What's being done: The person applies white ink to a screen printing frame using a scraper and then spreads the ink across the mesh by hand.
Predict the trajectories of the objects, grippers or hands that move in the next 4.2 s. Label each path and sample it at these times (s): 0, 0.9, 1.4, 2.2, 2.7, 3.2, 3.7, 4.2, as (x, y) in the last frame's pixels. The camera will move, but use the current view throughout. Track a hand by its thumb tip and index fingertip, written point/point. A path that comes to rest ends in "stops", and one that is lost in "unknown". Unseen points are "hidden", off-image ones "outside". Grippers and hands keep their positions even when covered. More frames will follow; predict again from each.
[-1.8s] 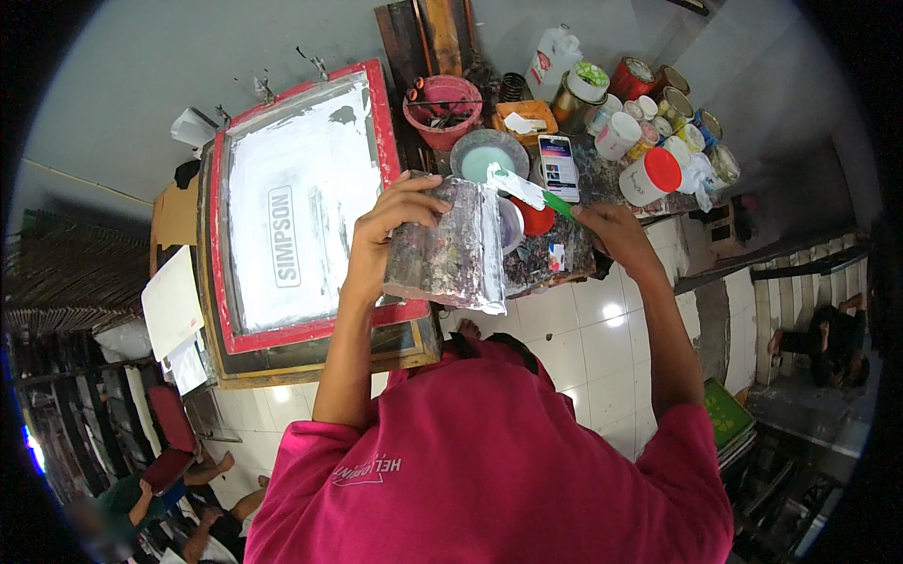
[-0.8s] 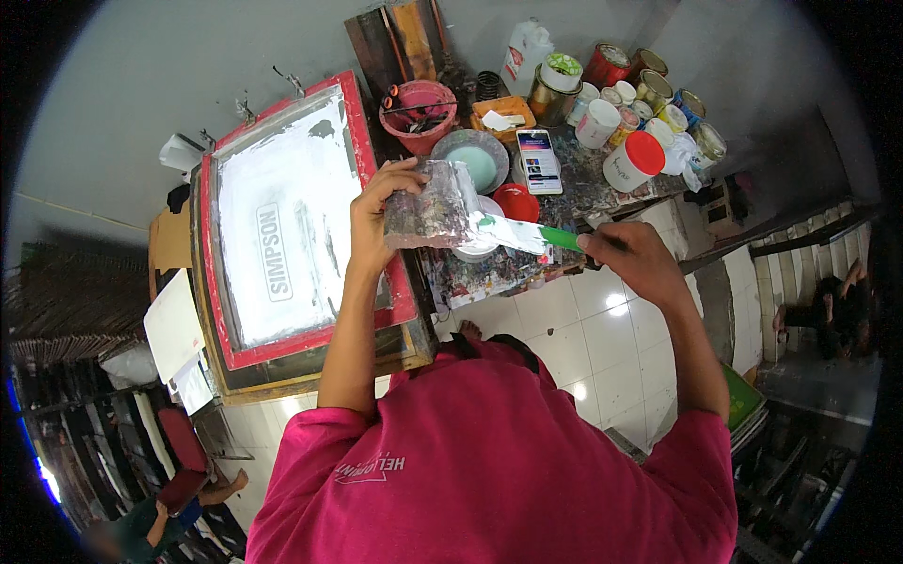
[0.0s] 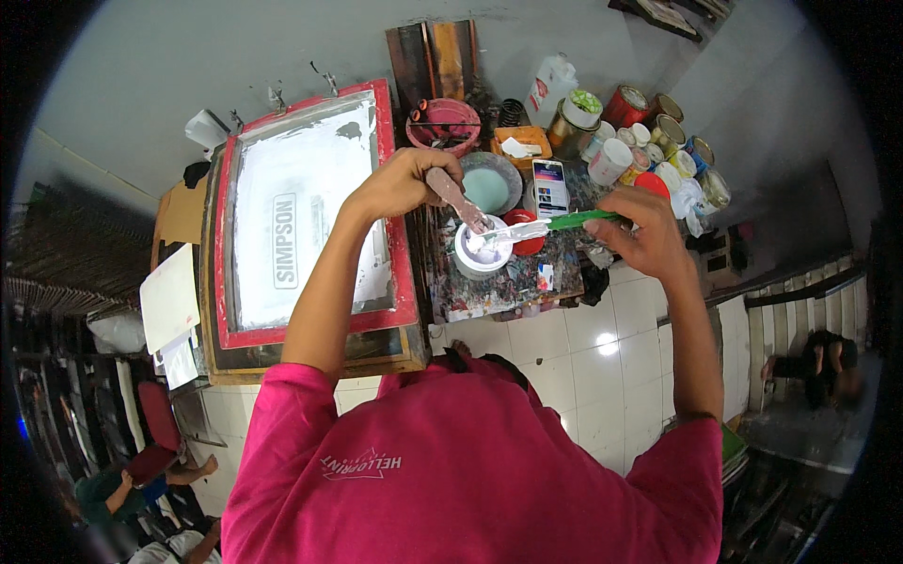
ink-stained wooden squeegee: (459, 199) (445, 160) (433, 163) (455, 171) (447, 173) (411, 149) (428, 170) (388, 194)
green plastic spatula: (550, 224) (509, 183) (510, 196) (498, 165) (510, 215) (539, 245) (528, 216) (543, 227)
left hand: (438, 194)/(458, 184) (416, 173)/(440, 151) (405, 177)/(433, 154) (424, 183)/(461, 170) (418, 185)/(452, 170) (403, 182)/(393, 143) (427, 210)/(407, 161) (390, 232)/(371, 193)
right hand: (593, 229)/(606, 216) (507, 205)/(520, 191) (529, 228)/(537, 219) (512, 188)/(502, 202) (531, 243)/(530, 257) (574, 276)/(572, 290) (564, 251)/(560, 266) (576, 261)/(580, 255)

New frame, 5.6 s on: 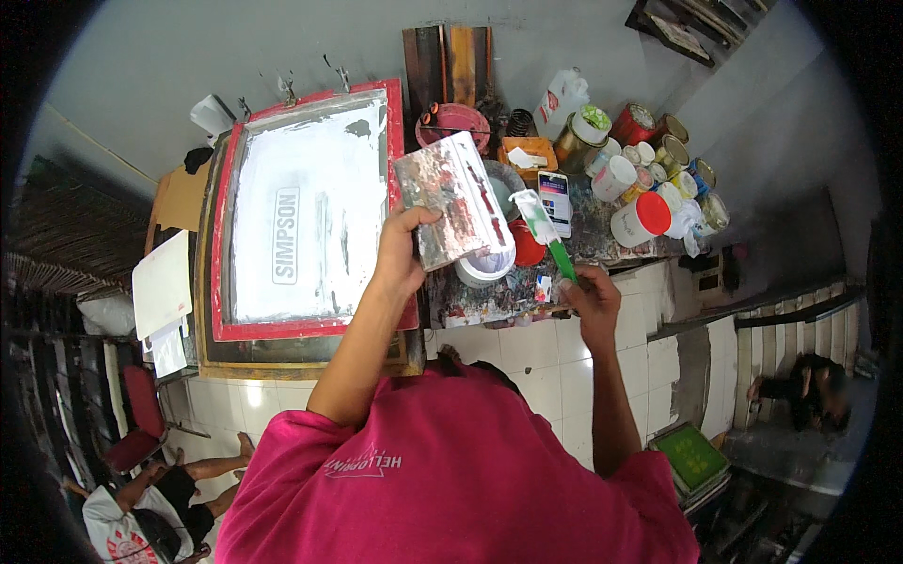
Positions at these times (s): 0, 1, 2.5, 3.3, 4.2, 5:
ink-stained wooden squeegee: (453, 200) (432, 171) (441, 243) (436, 233) (433, 212) (434, 195)
green plastic spatula: (553, 241) (564, 249) (537, 222) (544, 203) (522, 243) (530, 182)
left hand: (434, 215)/(441, 191) (424, 203)/(415, 169) (440, 243)/(433, 228) (434, 233)/(427, 219) (436, 216)/(423, 198) (426, 221)/(418, 187)
right hand: (566, 286)/(570, 273) (585, 287)/(584, 286) (574, 246)/(579, 254) (583, 227)/(587, 237) (563, 263)/(567, 272) (547, 240)/(553, 226)

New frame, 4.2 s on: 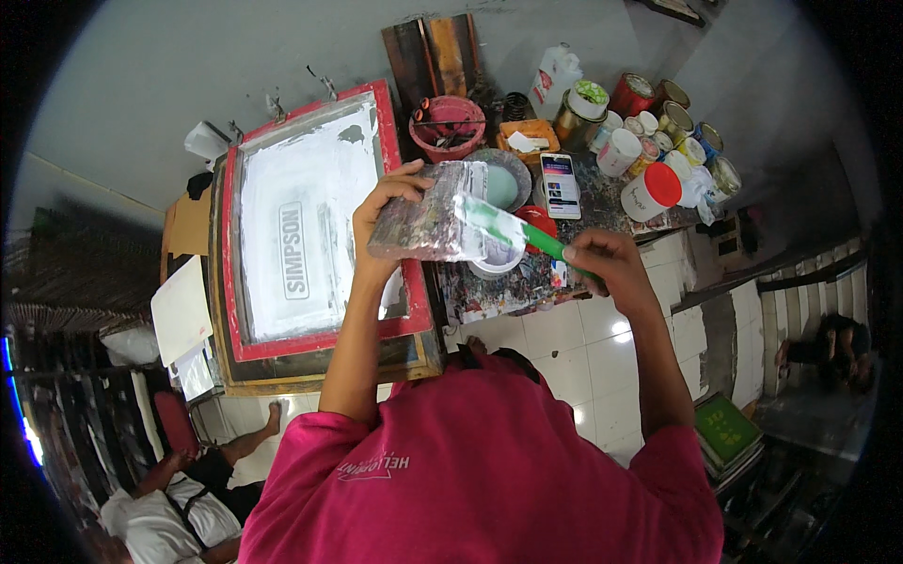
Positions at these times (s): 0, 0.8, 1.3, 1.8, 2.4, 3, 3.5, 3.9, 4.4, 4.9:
ink-stained wooden squeegee: (430, 213) (431, 194) (439, 205) (412, 194) (373, 226) (363, 259) (344, 284) (330, 293) (340, 282) (392, 250)
green plastic spatula: (526, 233) (527, 169) (526, 214) (531, 237) (548, 255) (543, 250) (536, 253) (531, 264) (531, 273) (529, 230)
left hand: (434, 216)/(418, 200) (426, 222)/(414, 188) (411, 228)/(435, 196) (419, 229)/(396, 190) (377, 262)/(351, 224) (362, 286)/(342, 253) (339, 309)/(324, 275) (321, 316)/(310, 282) (328, 301)/(321, 268) (381, 273)/(372, 245)
right hand: (570, 249)/(576, 258) (552, 227)/(556, 211) (556, 245)/(562, 233) (569, 265)/(567, 268) (585, 274)/(586, 264) (588, 274)/(587, 264) (578, 289)/(580, 278) (565, 305)/(569, 294) (569, 306)/(570, 294) (555, 290)/(559, 272)

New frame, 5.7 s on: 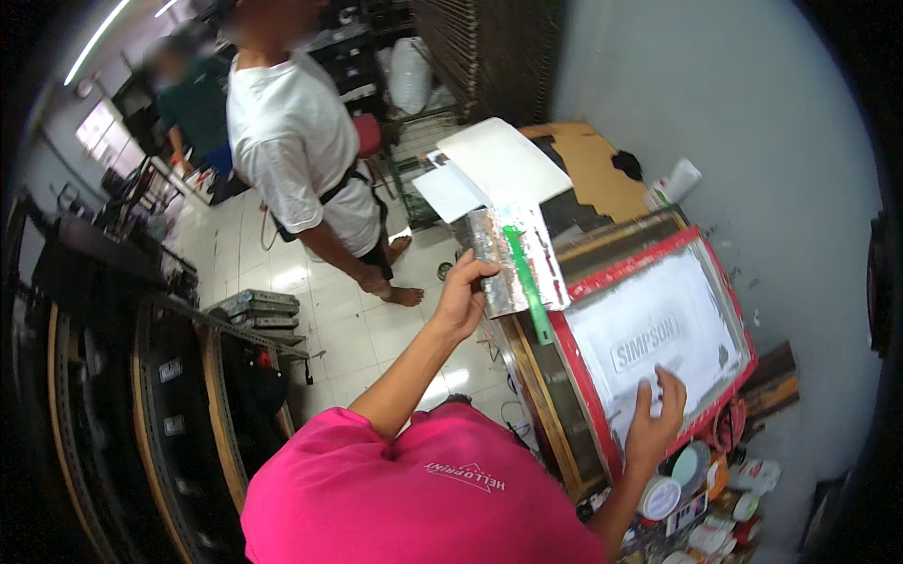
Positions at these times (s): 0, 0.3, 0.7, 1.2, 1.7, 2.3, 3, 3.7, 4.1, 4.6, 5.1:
ink-stained wooden squeegee: (516, 259) (415, 251) (312, 222) (215, 240) (200, 204) (191, 207) hidden hidden hidden hidden hidden
green plastic spatula: (523, 272) (421, 261) (313, 236) (214, 242) (200, 207) (191, 202) hidden hidden hidden hidden hidden
red round lid: (663, 511) (663, 511) (663, 511) (663, 511) (663, 511) (663, 511) (663, 511) (663, 511) (667, 506) (670, 540) (676, 500)
left hand: (494, 267)/(500, 248) (391, 258)/(405, 236) (281, 244)/(293, 227) (198, 258)/(204, 248) (185, 224)/(192, 220) (179, 204)/(183, 194) (226, 211)/(233, 202) (540, 321)/(530, 344) (545, 313)/(534, 334) stops
right hand: (649, 385)/(661, 371) (632, 380)/(639, 369) (583, 327)/(587, 317) (583, 345)/(586, 335) (586, 363)/(593, 357) (612, 426)/(615, 420) (662, 518)/(666, 515) (620, 518)/(626, 517) (635, 515)/(638, 513) (645, 552)/(646, 554) (668, 514)/(664, 511)

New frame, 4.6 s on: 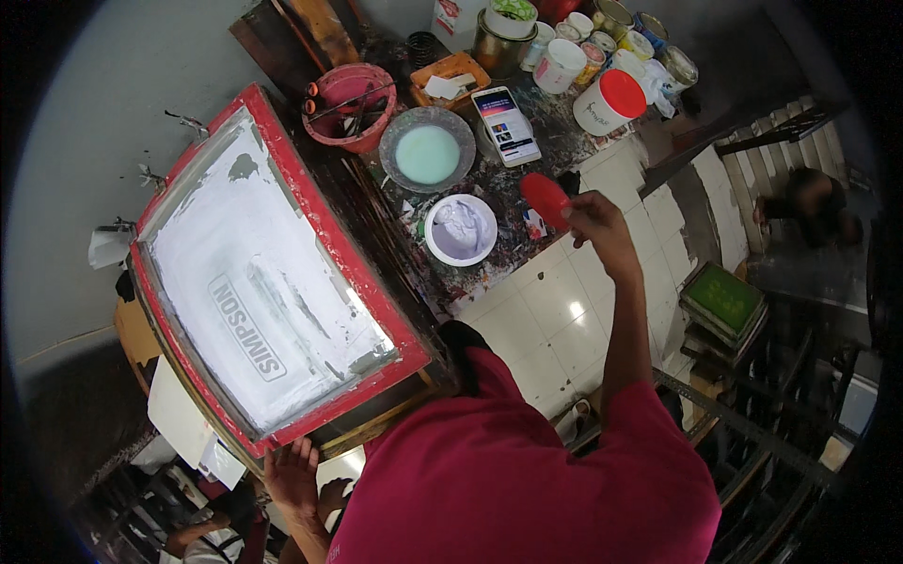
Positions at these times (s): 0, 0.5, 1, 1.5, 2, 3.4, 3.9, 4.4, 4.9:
red round lid: (547, 202) (470, 223) (460, 228) stops
left hand: (263, 449)/(287, 439) (266, 446)/(288, 442) (265, 442)/(285, 443) (255, 444)/(283, 445) (266, 458)/(295, 440) (291, 427)/(294, 419) (293, 424)/(294, 415) (282, 435)/(289, 429) (284, 436)/(291, 429)
right hand: (566, 218)/(571, 207) (495, 214)/(495, 202) (461, 242)/(482, 186) (440, 250)/(449, 204) (504, 203)/(502, 190) (461, 123)/(458, 117) (473, 121)/(475, 116) (461, 133)/(453, 126) (449, 144)/(438, 145)

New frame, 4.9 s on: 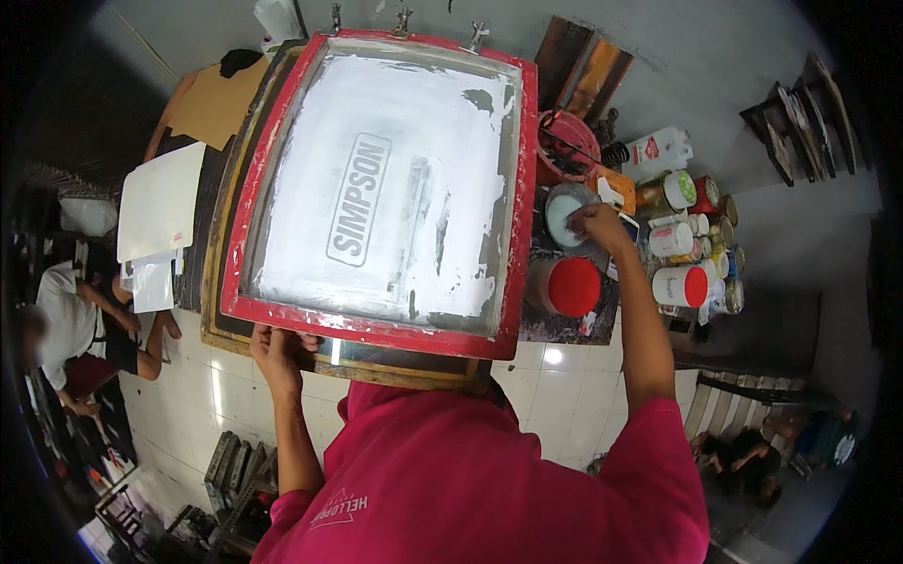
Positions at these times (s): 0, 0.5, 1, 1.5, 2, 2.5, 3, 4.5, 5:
red screen printing frame: (391, 186) (391, 188) (390, 187) (387, 186) (399, 178) (404, 178) (397, 164) stops
small grey sponge: (574, 224) (575, 226) (575, 212) (535, 148) (402, 123) (375, 134) (349, 159) (410, 179) (371, 256)
left hand: (276, 317)/(285, 317) (278, 316)/(285, 317) (276, 318)/(284, 319) (283, 318)/(291, 316) (297, 332)/(307, 327) (296, 331)/(304, 317) (290, 322)/(297, 323) stops
right hand: (580, 225)/(571, 219) (580, 223)/(572, 217) (580, 218)/(569, 213) (531, 165)/(526, 140) (408, 128)/(405, 118) (380, 137)/(373, 133) (366, 168)/(349, 162) (425, 194)/(406, 184) (395, 268)/(373, 260)

